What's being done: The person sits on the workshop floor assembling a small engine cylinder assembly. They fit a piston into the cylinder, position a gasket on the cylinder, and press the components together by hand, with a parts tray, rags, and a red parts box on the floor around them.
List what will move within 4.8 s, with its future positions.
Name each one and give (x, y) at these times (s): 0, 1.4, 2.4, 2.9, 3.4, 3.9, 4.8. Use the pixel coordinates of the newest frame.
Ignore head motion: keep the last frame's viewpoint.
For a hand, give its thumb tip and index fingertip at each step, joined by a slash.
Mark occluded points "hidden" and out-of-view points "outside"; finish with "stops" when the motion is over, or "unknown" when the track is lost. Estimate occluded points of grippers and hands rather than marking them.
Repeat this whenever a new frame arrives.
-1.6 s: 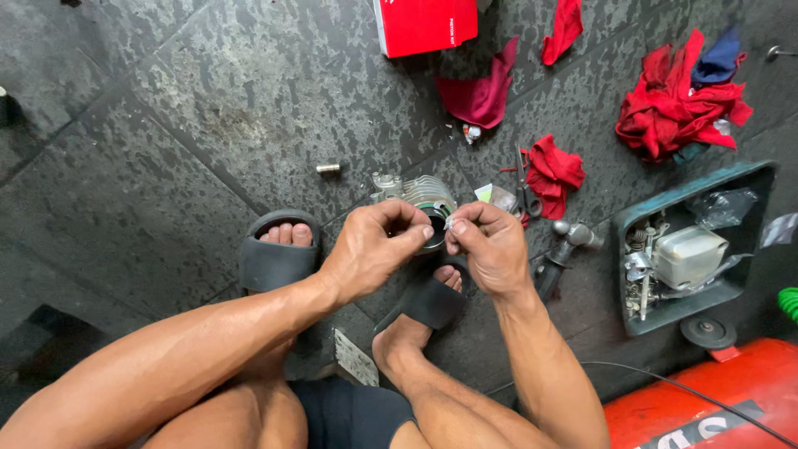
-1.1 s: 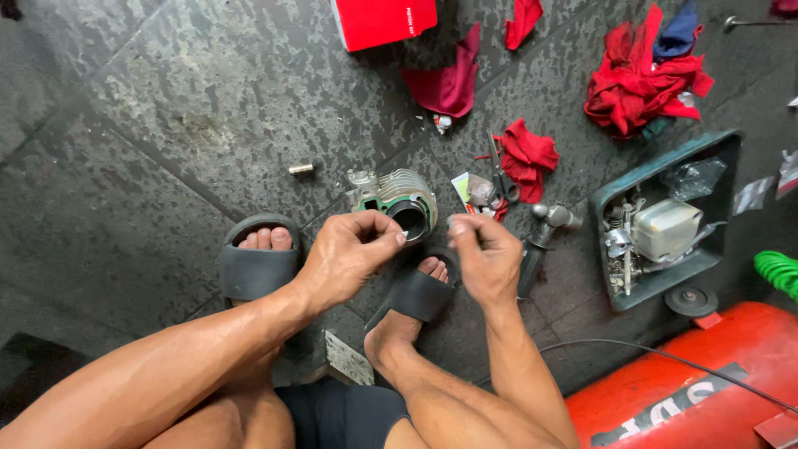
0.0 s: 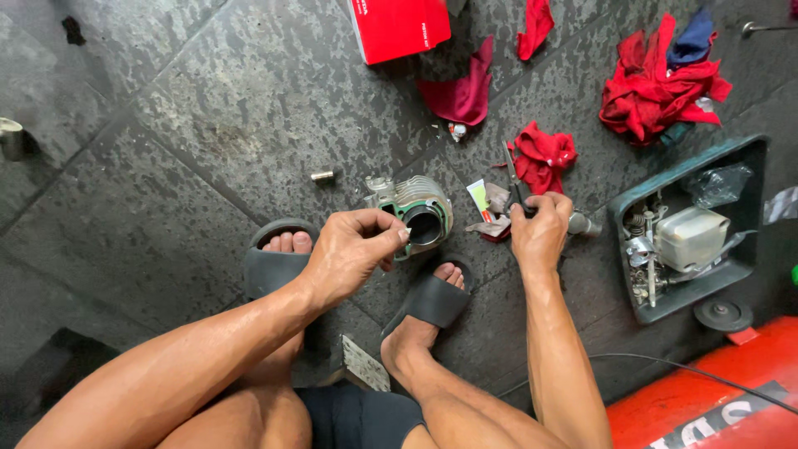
black-handled scissors: (517, 187) (500, 248) (461, 255) (465, 256) (461, 256) (457, 264) (425, 274)
small clear plastic piece: (407, 233) (414, 248) (432, 274) (433, 271) (431, 271) (429, 271) (407, 254)
left hand: (407, 230)/(409, 235) (407, 249)/(407, 252) (424, 282)/(426, 265) (426, 267)/(429, 269) (425, 269)/(426, 270) (423, 273)/(416, 267) (404, 253)/(405, 258)
right hand: (510, 191)/(530, 181) (484, 297)/(482, 256) (444, 271)/(462, 242) (445, 273)/(468, 245) (440, 274)/(465, 245) (435, 282)/(458, 247) (425, 314)/(448, 281)

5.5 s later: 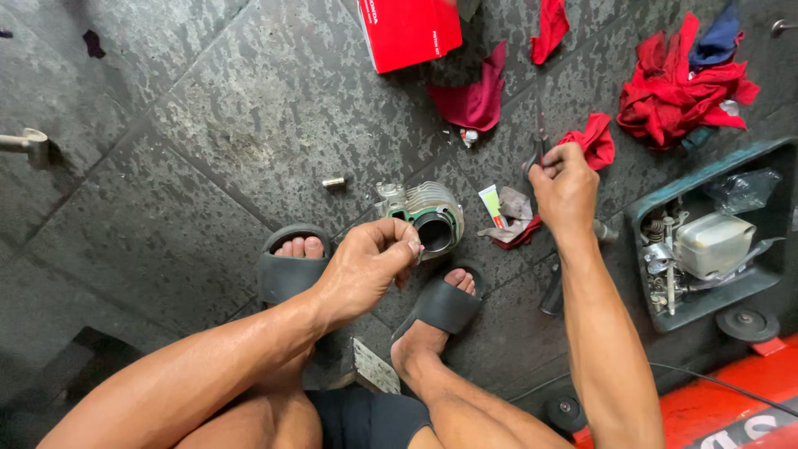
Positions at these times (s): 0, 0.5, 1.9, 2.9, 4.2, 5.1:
small clear plastic piece: (418, 248) (445, 219) (424, 206) (434, 206) (434, 209) (442, 208)
left hand: (416, 245)/(416, 253) (439, 218)/(444, 228) (401, 193)/(403, 195) (411, 210)/(404, 190) (423, 205)/(415, 200) (430, 208)/(417, 196)
right hand: (522, 150)/(544, 147) (452, 227)/(452, 217) (438, 208)/(442, 196) (438, 197)/(438, 186) (429, 199)/(440, 193) (442, 197)/(444, 191)

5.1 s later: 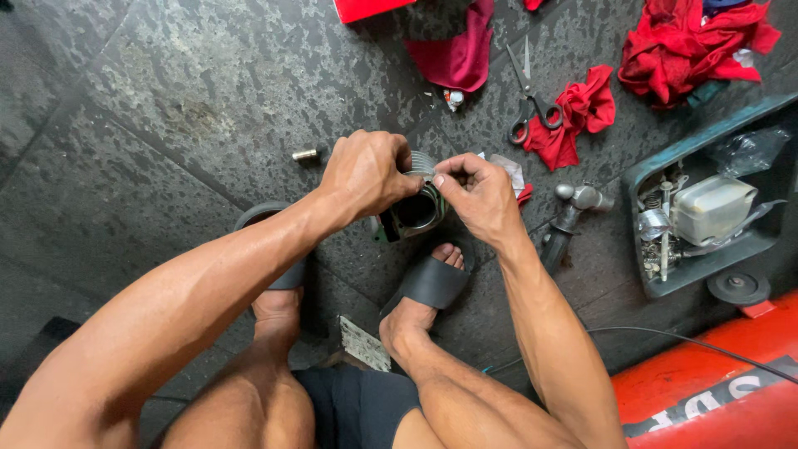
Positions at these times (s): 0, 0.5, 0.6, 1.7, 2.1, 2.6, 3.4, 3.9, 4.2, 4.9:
right hand: (426, 168)/(429, 161) (422, 173)/(424, 162) (421, 173)/(425, 162) (425, 170)/(425, 160) (420, 175)/(425, 163) (416, 178)/(429, 168) (411, 172)/(422, 160) (411, 159)/(424, 160) (415, 155)/(424, 158) (433, 178)/(439, 169)

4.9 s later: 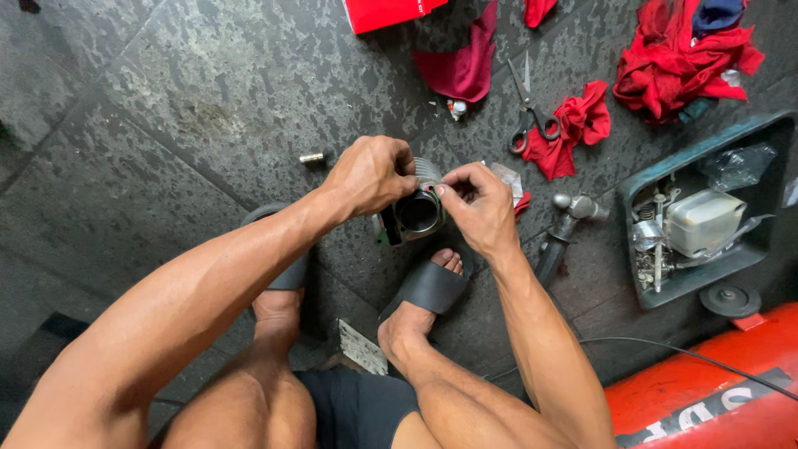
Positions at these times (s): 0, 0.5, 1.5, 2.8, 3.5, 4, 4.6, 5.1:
left hand: (424, 178)/(415, 169) (420, 175)/(414, 168) (429, 183)/(412, 168) (434, 186)/(412, 164) (432, 183)/(418, 167) (430, 185)/(414, 171) (421, 170)/(421, 165) (370, 117)/(368, 136)
right hand: (434, 185)/(440, 176) (445, 208)/(434, 191) (449, 209)/(434, 190) (430, 180)/(436, 177) (426, 182)/(437, 178) (429, 179)/(437, 176) (437, 168)/(435, 165) (479, 153)/(477, 178)

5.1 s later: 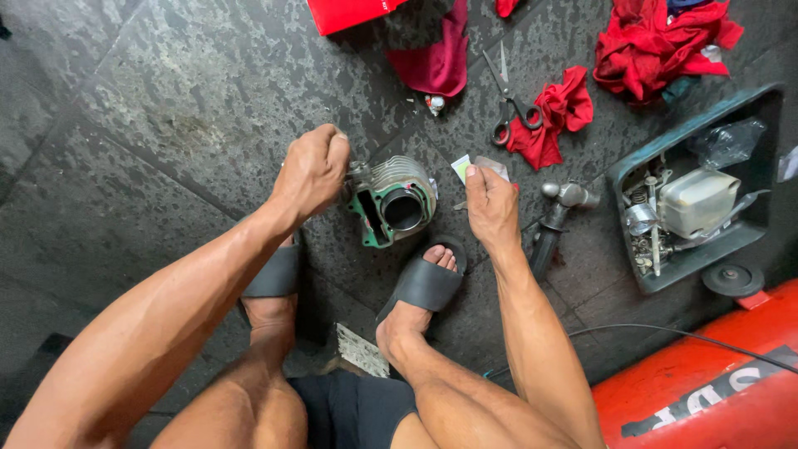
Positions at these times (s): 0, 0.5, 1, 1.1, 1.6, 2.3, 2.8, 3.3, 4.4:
left hand: (349, 119)/(349, 137) (381, 145)/(358, 163) (355, 150)/(347, 158) (349, 152)/(339, 160) (350, 156)/(341, 163) (295, 137)/(294, 182) (307, 162)/(307, 167) (259, 206)/(272, 215) (348, 278)/(328, 302)
right hand: (463, 148)/(464, 172) (407, 165)/(412, 161) (477, 143)/(468, 140) (480, 145)/(474, 143) (406, 169)/(413, 165) (478, 187)/(466, 188) (523, 237)/(513, 239) (483, 221)/(466, 251) (449, 256)/(434, 269)

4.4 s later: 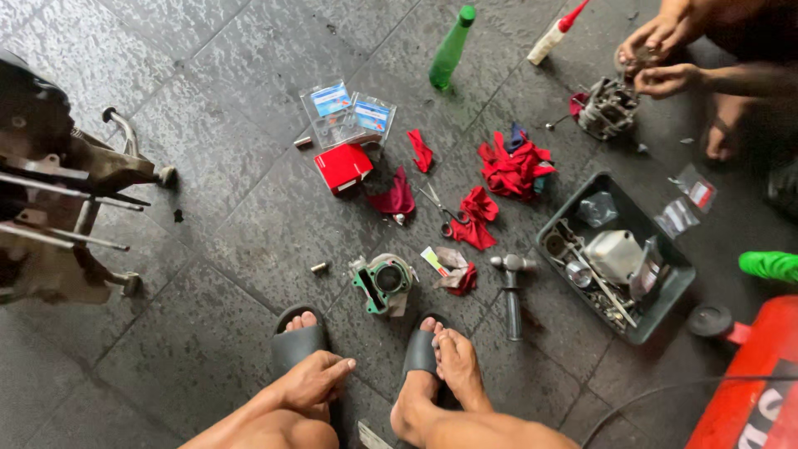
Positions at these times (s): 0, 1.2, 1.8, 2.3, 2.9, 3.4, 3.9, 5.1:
red cardboard parts box: (344, 166) (248, 200) (253, 207) stops
clear gasket packet with blue label: (369, 121) (370, 113) (390, 202) (413, 293) (383, 364) (390, 411) (377, 443) (362, 358)
left hand: (362, 357)/(347, 388) (275, 225)/(206, 173) (355, 204)/(363, 204) (377, 273)/(355, 227) (396, 322)/(395, 325) (356, 405)/(373, 392) unknown
right hand: (438, 322)/(429, 337) (318, 121)/(356, 77) (406, 204)/(403, 199) (429, 306)/(429, 308) (426, 334)/(430, 337) (434, 413)/(441, 399) outside/(451, 440) (451, 351)/(457, 362)

